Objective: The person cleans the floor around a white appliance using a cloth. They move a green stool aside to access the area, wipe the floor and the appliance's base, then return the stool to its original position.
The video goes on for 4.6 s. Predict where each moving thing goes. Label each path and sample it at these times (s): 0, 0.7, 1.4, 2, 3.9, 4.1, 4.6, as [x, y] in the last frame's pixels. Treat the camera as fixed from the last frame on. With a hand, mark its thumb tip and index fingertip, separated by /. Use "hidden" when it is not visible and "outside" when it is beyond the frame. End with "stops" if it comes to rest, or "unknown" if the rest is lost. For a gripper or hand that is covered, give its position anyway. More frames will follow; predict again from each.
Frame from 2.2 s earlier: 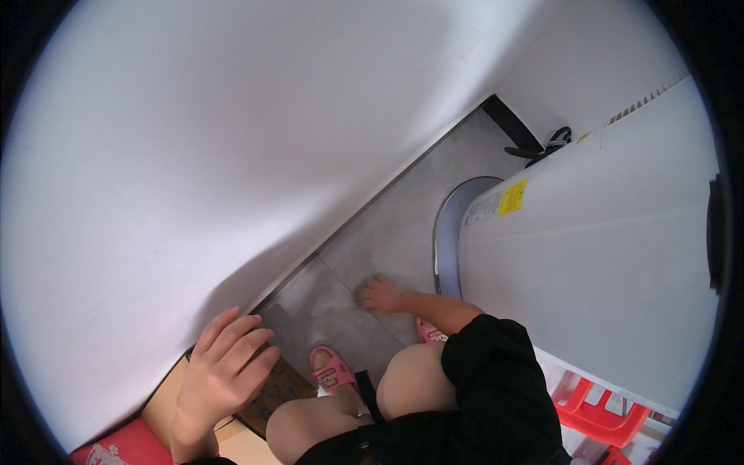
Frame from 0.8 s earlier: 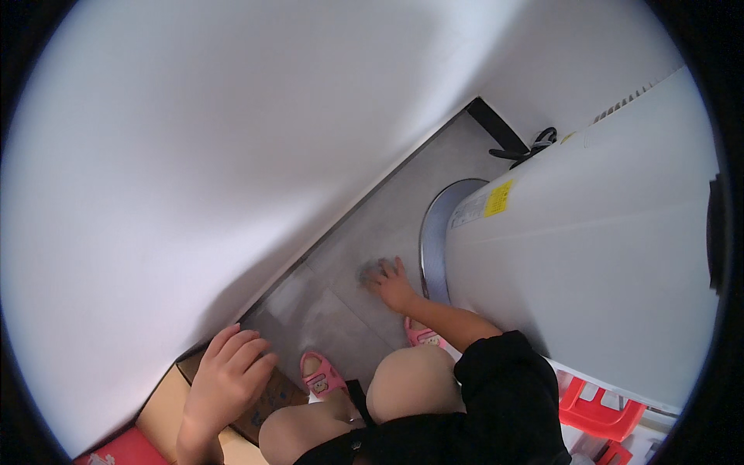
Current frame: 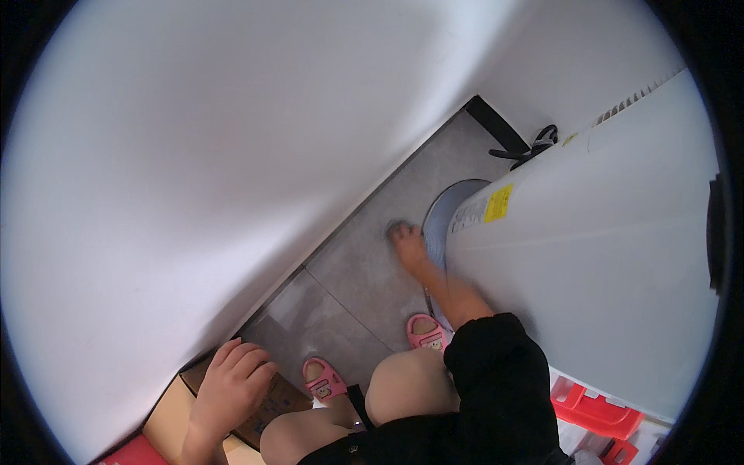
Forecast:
gray-green cloth: [396, 230] [363, 257] [356, 279] [374, 316] [405, 309] [408, 297] [390, 308]
left hand: [267, 378]/[272, 369] [285, 377]/[291, 367] [360, 315]/[352, 299] [341, 311]/[338, 303] [366, 324]/[372, 305] [370, 311]/[372, 290] [386, 317]/[391, 305]
right hand: [400, 246]/[393, 232] [360, 267]/[358, 259] [356, 268]/[349, 254] [363, 307]/[357, 304] [404, 297]/[398, 298] [410, 284]/[403, 285] [387, 295]/[378, 295]

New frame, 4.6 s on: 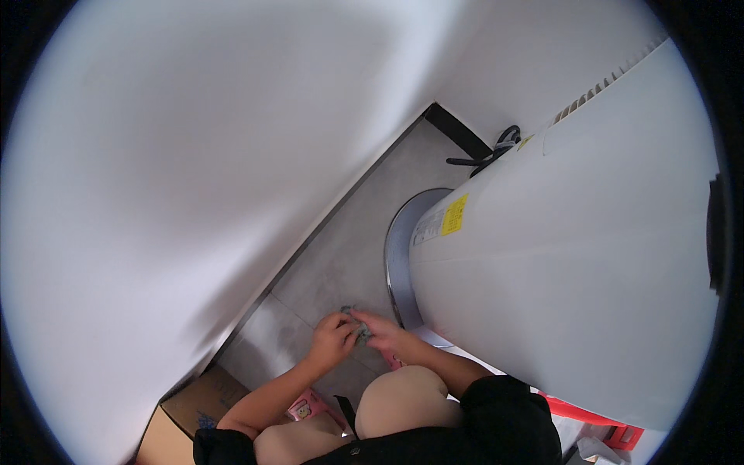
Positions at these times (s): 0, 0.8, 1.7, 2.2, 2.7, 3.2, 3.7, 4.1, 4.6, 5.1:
gray-green cloth: [357, 325] [347, 318] [339, 303] [342, 308] [351, 303] [437, 296] [444, 298] [440, 291] [442, 293] [408, 268]
left hand: [354, 336]/[357, 323] [335, 316]/[334, 315] [321, 289]/[339, 278] [322, 287]/[346, 288] [360, 298]/[353, 290] [445, 302]/[448, 249] [451, 302]/[450, 252] [447, 298]/[439, 254] [449, 289]/[440, 254] [413, 249]/[411, 244]
right hand: [354, 313]/[346, 314] [344, 311]/[345, 301] [343, 331]/[346, 287] [371, 325]/[372, 309] [398, 353]/[393, 342] [422, 349]/[418, 344] [437, 345]/[433, 342] [433, 339]/[428, 337] [429, 347]/[423, 344] [428, 348]/[422, 345]

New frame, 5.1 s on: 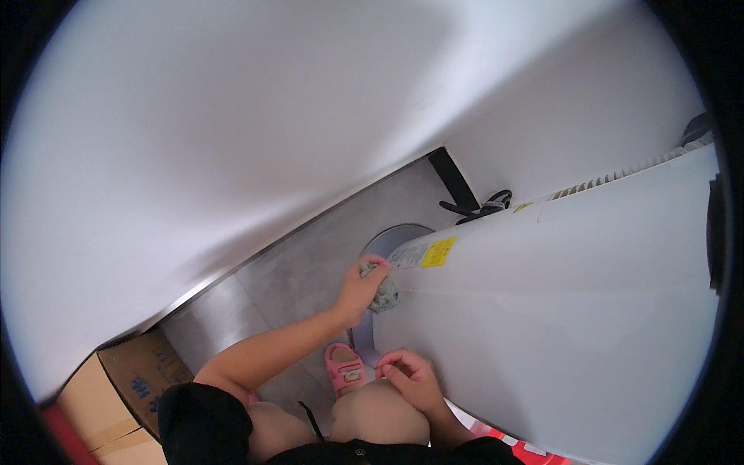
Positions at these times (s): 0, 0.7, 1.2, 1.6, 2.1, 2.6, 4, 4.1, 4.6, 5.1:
gray-green cloth: [381, 289] [381, 288] [369, 313] [362, 313] [372, 316] [407, 289] [369, 288] [369, 289] [351, 278] [375, 293]
left hand: [392, 273]/[390, 268] [379, 282]/[390, 278] [366, 316]/[379, 293] [343, 323]/[367, 292] [389, 328]/[388, 312] [417, 296]/[422, 284] [370, 294]/[374, 283] [368, 291]/[371, 280] [360, 275]/[357, 272] [383, 296]/[381, 283]
right hand: [383, 367]/[378, 364] [393, 345]/[396, 331] [382, 334]/[386, 324] [399, 327]/[392, 322] [408, 322]/[401, 319] [377, 347]/[373, 344] [359, 355]/[355, 354] stops

